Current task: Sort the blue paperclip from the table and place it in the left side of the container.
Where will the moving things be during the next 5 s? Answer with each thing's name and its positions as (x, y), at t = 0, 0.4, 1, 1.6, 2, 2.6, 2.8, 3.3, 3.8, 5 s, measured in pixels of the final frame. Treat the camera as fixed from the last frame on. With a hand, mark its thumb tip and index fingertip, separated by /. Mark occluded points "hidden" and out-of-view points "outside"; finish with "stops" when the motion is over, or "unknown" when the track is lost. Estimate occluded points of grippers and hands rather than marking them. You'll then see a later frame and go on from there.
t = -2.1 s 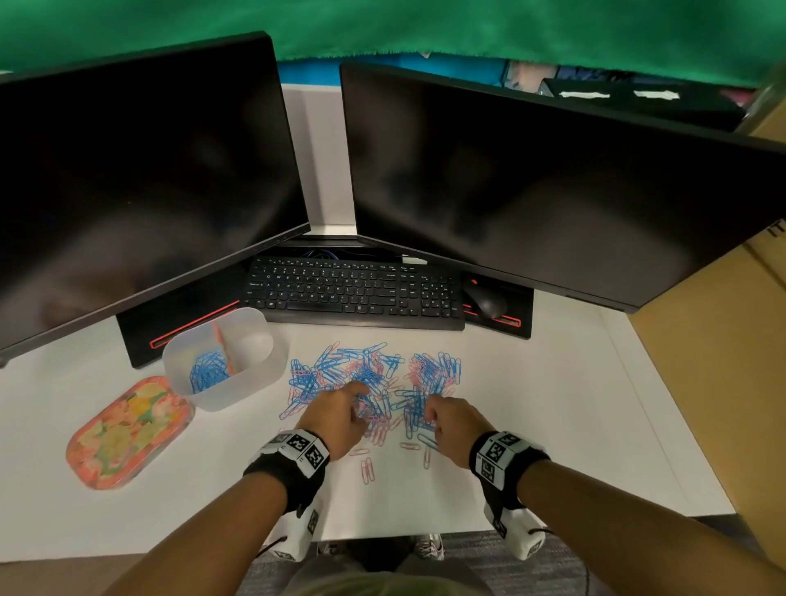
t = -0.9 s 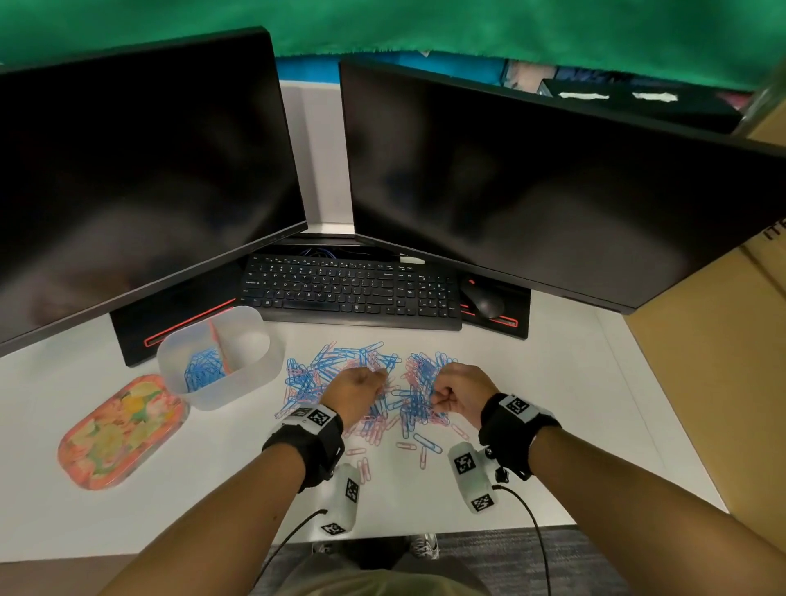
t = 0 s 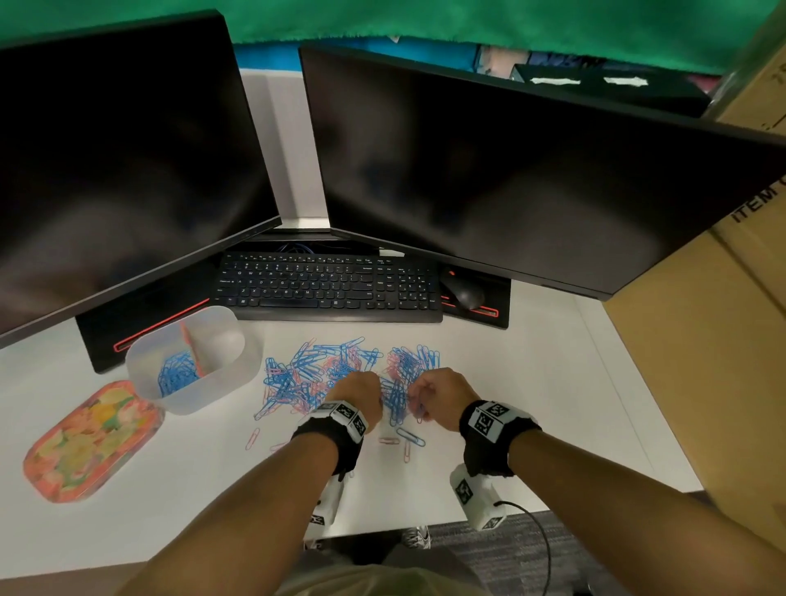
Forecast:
bunch of blue paperclips: hidden hidden hidden (350, 365) (296, 353) hidden hidden hidden hidden hidden
bunch of blue paperclips: hidden hidden hidden (407, 374) (344, 355) hidden hidden hidden hidden hidden
left hand: (372, 397)/(372, 395) (394, 391)/(392, 385) (375, 381)/(376, 379) (350, 356)/(368, 356) (296, 338)/(304, 339) (135, 348)/(140, 346) (137, 341)/(151, 334) (260, 401)/(272, 403) (278, 444)/(280, 448) (253, 402)/(257, 402)
right hand: (425, 396)/(411, 404) (419, 400)/(416, 408) (418, 427)/(404, 424) (400, 360)/(389, 367) (335, 345)/(318, 349) (166, 336)/(157, 330) (182, 330)/(172, 335) (342, 374)/(329, 386) (326, 426)/(319, 431) (308, 429)/(300, 431)

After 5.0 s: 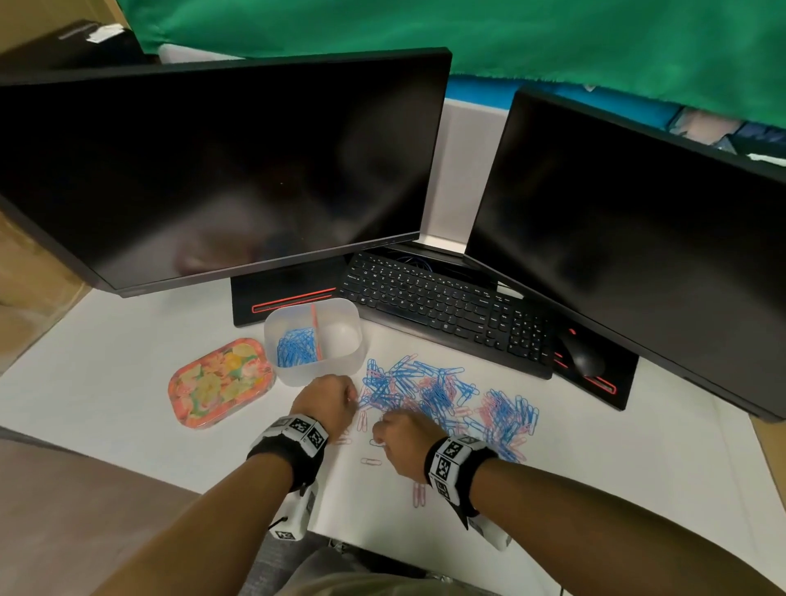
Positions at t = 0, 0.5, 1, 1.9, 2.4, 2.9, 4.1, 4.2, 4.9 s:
bunch of blue paperclips: hidden hidden hidden hidden hidden hidden (335, 371) (311, 355) hidden
bunch of blue paperclips: hidden hidden hidden hidden hidden hidden (383, 372) (361, 357) hidden
left hand: (351, 397)/(355, 399) (349, 408)/(352, 411) (358, 430)/(367, 409) (373, 416)/(378, 419) (361, 407)/(376, 382) (368, 407)/(370, 404) (341, 350)/(351, 358) (315, 322)/(327, 340) (304, 322)/(316, 324)
right hand: (395, 442)/(385, 441) (402, 448)/(388, 438) (407, 411)/(393, 410) (409, 407)/(398, 406) (412, 403)/(404, 406) (412, 413)/(418, 417) (375, 359)/(366, 358) (350, 346)/(340, 345) (350, 326)/(343, 325)

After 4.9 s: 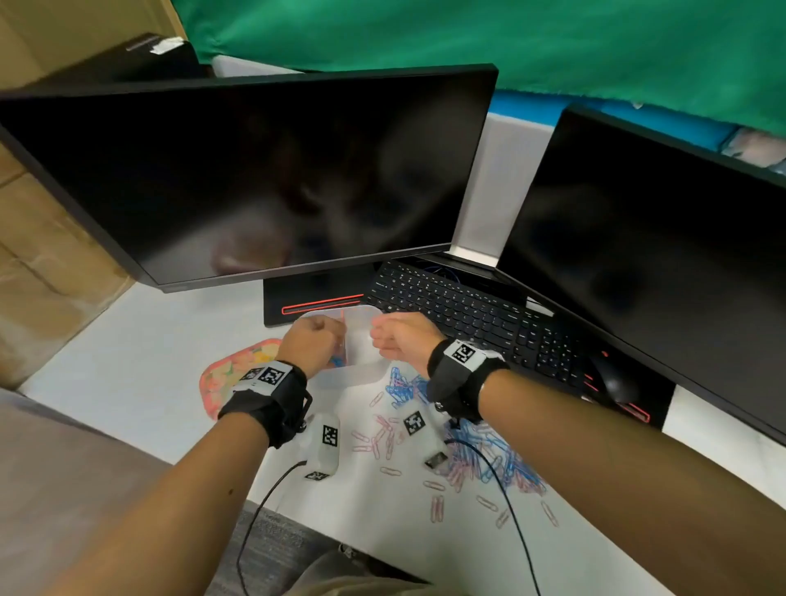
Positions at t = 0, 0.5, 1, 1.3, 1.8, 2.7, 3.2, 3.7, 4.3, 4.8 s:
left hand: (334, 328)/(345, 330) (393, 406)/(408, 401) (400, 411)/(409, 418) (411, 414)/(408, 415) (412, 401)/(424, 404) (396, 406)/(401, 403) (398, 410)/(405, 415) (400, 406)/(415, 403) (402, 408)/(421, 406) (408, 401)/(417, 412)
right hand: (379, 335)/(372, 333) (469, 412)/(457, 420) (471, 445)/(467, 436) (482, 445)/(467, 428) (473, 425)/(467, 435) (474, 450)/(465, 438) (471, 451)/(464, 437) (481, 450)/(460, 436) (482, 454)/(462, 436) (474, 447)/(473, 453)

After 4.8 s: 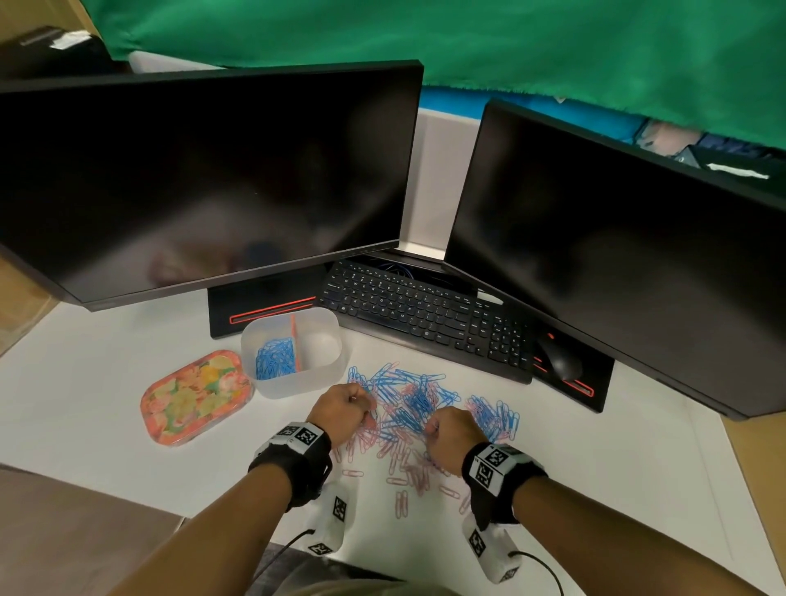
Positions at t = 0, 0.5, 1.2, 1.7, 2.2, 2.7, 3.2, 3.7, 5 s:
bunch of blue paperclips: hidden hidden hidden hidden hidden hidden hidden (444, 443) (401, 393)
left hand: (365, 400)/(374, 411) (316, 363)/(329, 361) (289, 339)/(302, 337) (350, 421)/(356, 422) (344, 415)/(351, 417) (356, 396)/(366, 398) (353, 415)/(359, 414) (354, 409)/(368, 400) (350, 360)/(359, 378)
right hand: (434, 438)/(433, 444) (344, 371)/(344, 375) (331, 340)/(316, 341) (397, 431)/(393, 436) (403, 430)/(395, 437) (423, 416)/(415, 411) (445, 467)/(437, 462) (449, 450)/(432, 438) (395, 385)/(389, 390)

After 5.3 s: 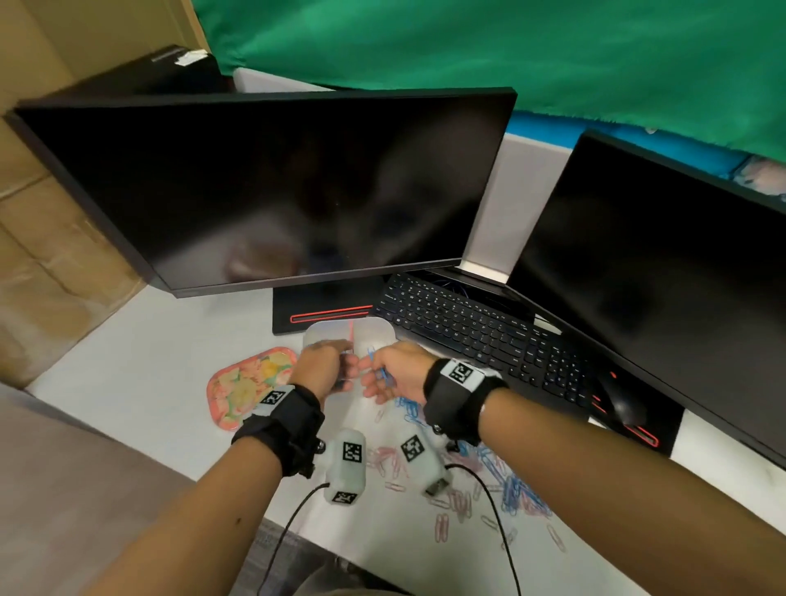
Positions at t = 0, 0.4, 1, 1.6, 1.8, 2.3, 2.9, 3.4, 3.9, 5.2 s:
left hand: (341, 350)/(354, 344) (314, 333)/(325, 326) (415, 401)/(423, 408) (417, 431)/(425, 435) (420, 433)/(422, 436) (425, 421)/(427, 427) (430, 432)/(436, 437) (402, 414)/(419, 406) (417, 446)/(417, 441) (422, 414)/(432, 421)
right hand: (368, 368)/(360, 373) (350, 343)/(343, 345) (485, 410)/(478, 417) (539, 491)/(530, 490) (546, 484)/(530, 481) (558, 471)/(545, 457) (543, 466)/(545, 454) (556, 464)/(542, 457) (542, 495)/(536, 488) (518, 452)/(516, 456)

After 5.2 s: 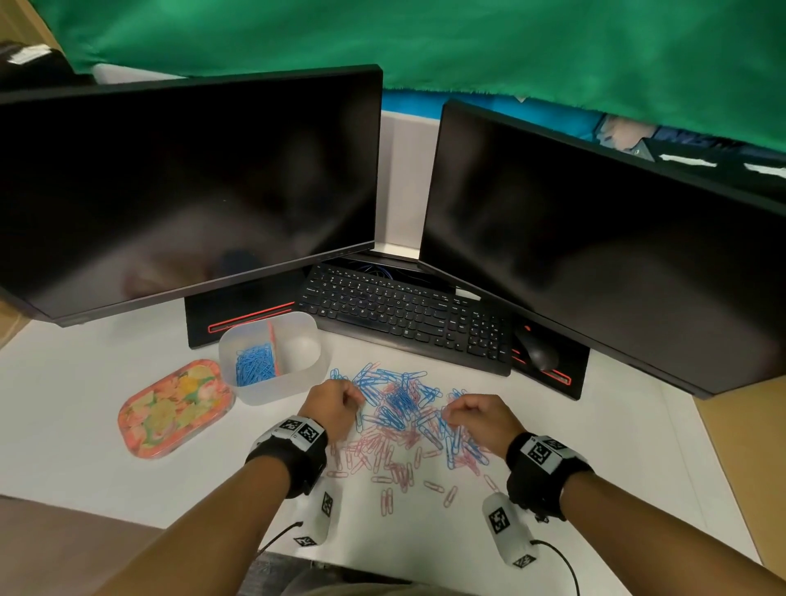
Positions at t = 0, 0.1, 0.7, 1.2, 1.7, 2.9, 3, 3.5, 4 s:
bunch of blue paperclips: hidden hidden (324, 389) (235, 366) hidden hidden hidden hidden hidden
bunch of blue paperclips: hidden hidden (376, 382) (269, 346) hidden hidden hidden hidden hidden
left hand: (353, 398)/(364, 403) (349, 398)/(367, 403) (324, 364)/(337, 362) (233, 334)/(244, 331) (273, 336)/(285, 333) (358, 422)/(366, 422) (355, 418)/(368, 418) (370, 410)/(367, 411) (369, 394)/(354, 413)
right hand: (446, 414)/(445, 419) (448, 414)/(445, 416) (363, 368)/(361, 368) (260, 336)/(255, 330) (325, 339)/(315, 339) (443, 440)/(429, 427) (443, 439)/(430, 426) (441, 430)/(445, 440) (442, 421)/(432, 424)

